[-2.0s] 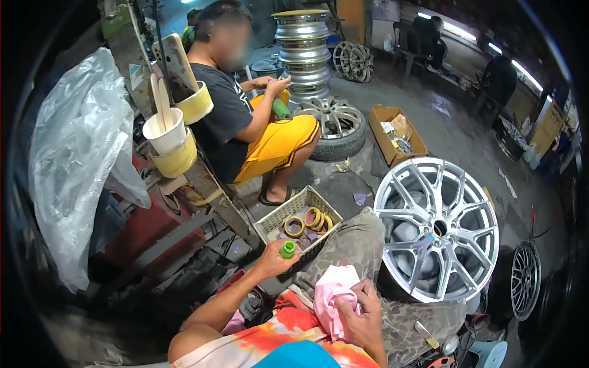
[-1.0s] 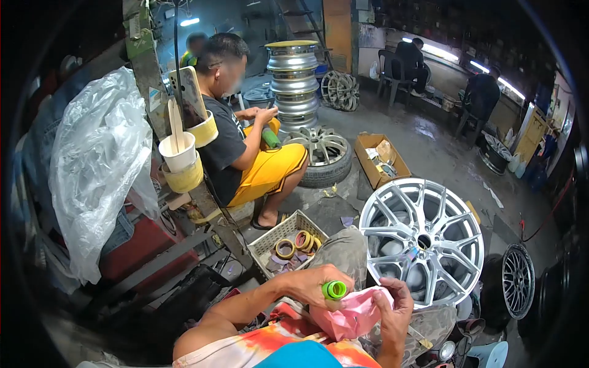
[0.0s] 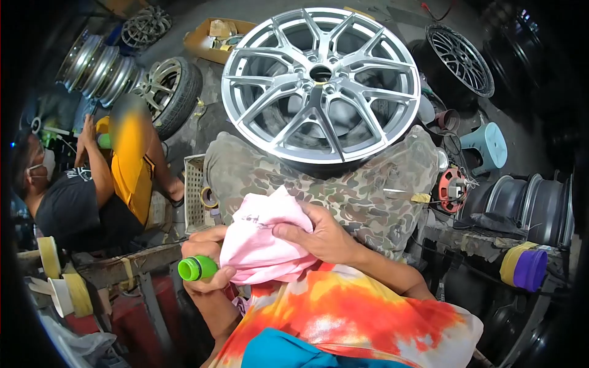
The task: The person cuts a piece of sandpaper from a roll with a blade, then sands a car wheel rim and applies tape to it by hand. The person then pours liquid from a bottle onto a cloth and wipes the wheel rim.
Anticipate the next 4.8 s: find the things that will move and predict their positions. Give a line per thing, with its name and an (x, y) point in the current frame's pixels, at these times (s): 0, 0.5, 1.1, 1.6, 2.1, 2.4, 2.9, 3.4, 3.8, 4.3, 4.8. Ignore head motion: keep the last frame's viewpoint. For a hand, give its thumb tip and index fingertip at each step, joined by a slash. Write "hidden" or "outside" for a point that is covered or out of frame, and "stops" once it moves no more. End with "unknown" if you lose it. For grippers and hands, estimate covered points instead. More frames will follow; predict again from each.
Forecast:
green plastic bottle: (201, 268) (182, 263) (205, 261) (224, 257) (210, 261) (194, 245) (200, 258) (198, 277) (175, 276) (212, 260) (208, 217)
pink cloth: (267, 239) (267, 244) (288, 267) (317, 243) (305, 193) (281, 225) (253, 252) (263, 275) (249, 276) (370, 318) (325, 255)
left hand: (232, 271)/(220, 263) (213, 257)/(207, 259) (229, 248)/(217, 256) (251, 247)/(240, 250) (231, 243)/(228, 238) (207, 233)/(208, 229) (221, 257)/(223, 238) (223, 282)/(216, 272) (204, 273)/(201, 264) (233, 243)/(233, 244) (212, 194)/(212, 197)
right hand: (277, 233)/(269, 213) (299, 239)/(295, 227) (342, 275)/(342, 257) (358, 199)/(346, 189) (257, 254)/(245, 226) (232, 282)/(235, 260) (254, 230)/(218, 195) (271, 258)/(238, 227) (308, 280)/(297, 259) (462, 320)/(407, 275) (281, 258)/(277, 218)

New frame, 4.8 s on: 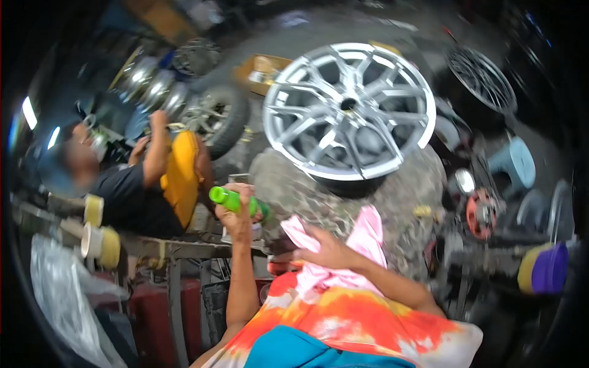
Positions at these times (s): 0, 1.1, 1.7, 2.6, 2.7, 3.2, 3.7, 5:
green plastic bottle: (239, 203) (290, 176) (285, 179) (277, 182) (278, 183) (265, 206) (254, 232) (247, 258)
pink cloth: (339, 258) (371, 228) (360, 230) (354, 234) (354, 234) (334, 233) (327, 239) (319, 250)
left hand: (245, 185)/(245, 189) (300, 178)/(299, 161) (291, 191)/(297, 167) (284, 192)/(290, 170) (285, 193)/(290, 171) (282, 216)/(273, 196) (275, 237)/(262, 223) (249, 249)/(246, 254)
right hand: (297, 253)/(300, 221) (360, 202)/(353, 176) (348, 207)/(334, 190) (342, 210)/(331, 199) (341, 210)/(332, 200) (305, 220)/(299, 204) (284, 242)/(281, 227) (308, 245)/(304, 234)

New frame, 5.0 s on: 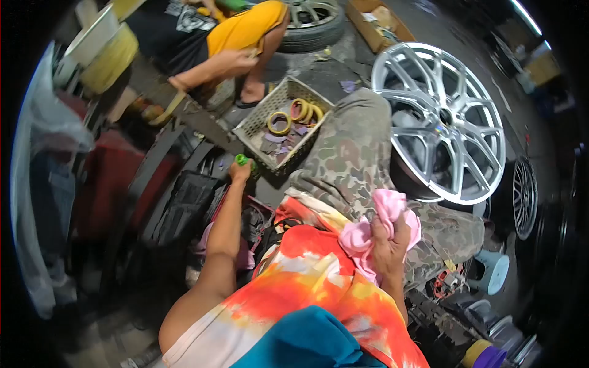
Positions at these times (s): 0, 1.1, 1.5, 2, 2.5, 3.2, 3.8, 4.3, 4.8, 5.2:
pink cloth: (379, 230) (412, 237) (420, 230) (418, 230) (419, 226) stops
left hand: (251, 157)/(243, 159) (414, 110)/(408, 102) (400, 218)/(401, 205) (397, 229)/(399, 217) (395, 221)/(398, 217) stops
right hand: (371, 217)/(373, 203) (439, 219)/(441, 212) (437, 214)/(441, 207) (424, 216)/(429, 208) (427, 207)/(431, 201) (431, 205)/(432, 197) stops

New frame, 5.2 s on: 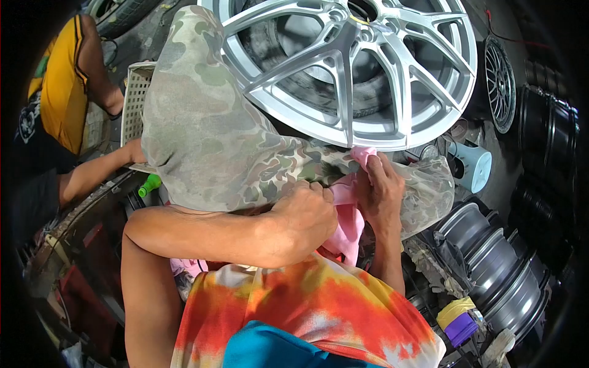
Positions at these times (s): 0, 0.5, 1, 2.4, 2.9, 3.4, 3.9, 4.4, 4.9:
pink cloth: (348, 210) (347, 209) (343, 218) (358, 220) (332, 220) (331, 211) stops
left hand: (306, 224)/(311, 211) (301, 224)/(309, 210) (339, 190)/(339, 168) (394, 198)/(397, 182) (342, 181)/(346, 170) (323, 164)/(342, 157) (319, 166)/(344, 155) (328, 168)/(352, 156) (325, 167)/(347, 156)
right hand: (362, 169)/(364, 162) (363, 165)/(359, 157) (363, 201)/(359, 192) (348, 207)/(323, 171) (295, 211)/(275, 185) (302, 197)/(283, 172) (299, 193)/(282, 173) (301, 193)/(282, 173) (298, 193)/(282, 178)

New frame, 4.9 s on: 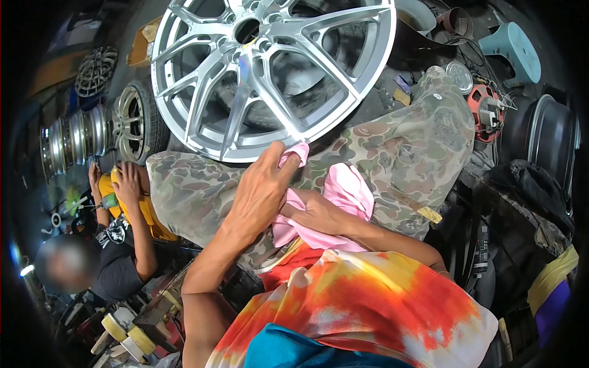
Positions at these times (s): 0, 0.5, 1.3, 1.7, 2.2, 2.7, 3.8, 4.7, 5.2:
pink cloth: (324, 205) (324, 205) (324, 206) (325, 205) (324, 205) (325, 204) (324, 205) (264, 235) (270, 241)
left hand: (283, 177)/(294, 156) (279, 181)/(293, 159) (280, 179)/(292, 158) (278, 180)/(291, 158) (279, 179)/(291, 158) (282, 178)/(295, 158) (279, 182)/(292, 160) (182, 231)/(201, 204) (194, 213)/(202, 203)
right hand: (278, 207)/(273, 199) (275, 208)/(273, 198) (279, 206)/(273, 197) (277, 206)/(273, 194) (279, 205)/(273, 194) (278, 205)/(272, 194) (275, 207)/(273, 195) (274, 244)/(256, 178) (294, 274)/(280, 255)

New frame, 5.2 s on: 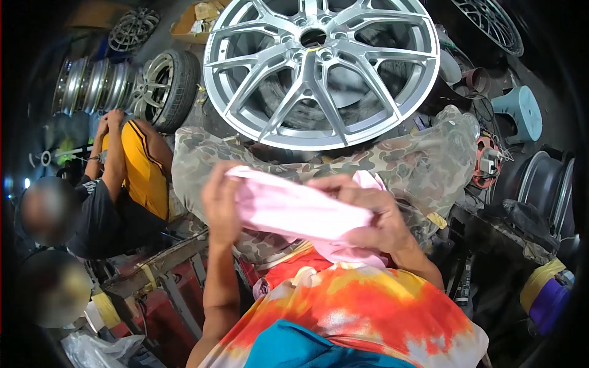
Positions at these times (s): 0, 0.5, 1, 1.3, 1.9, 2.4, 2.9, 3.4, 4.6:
pink cloth: (315, 213) (369, 211) (375, 191) (372, 186) stops
left hand: (231, 175)/(242, 168) (320, 215)/(326, 203) (296, 186)/(291, 184) (294, 182)/(289, 182) (292, 181)/(289, 180) (292, 181)/(287, 182) (291, 185)/(287, 184) stops
right hand: (342, 243)/(330, 223) (382, 188)/(370, 171) (378, 162)/(366, 157) (373, 156)/(358, 152) (369, 159)/(352, 149) (377, 161)/(357, 151) (372, 156)/(356, 148) (381, 155)/(362, 147) (374, 152)/(358, 147)

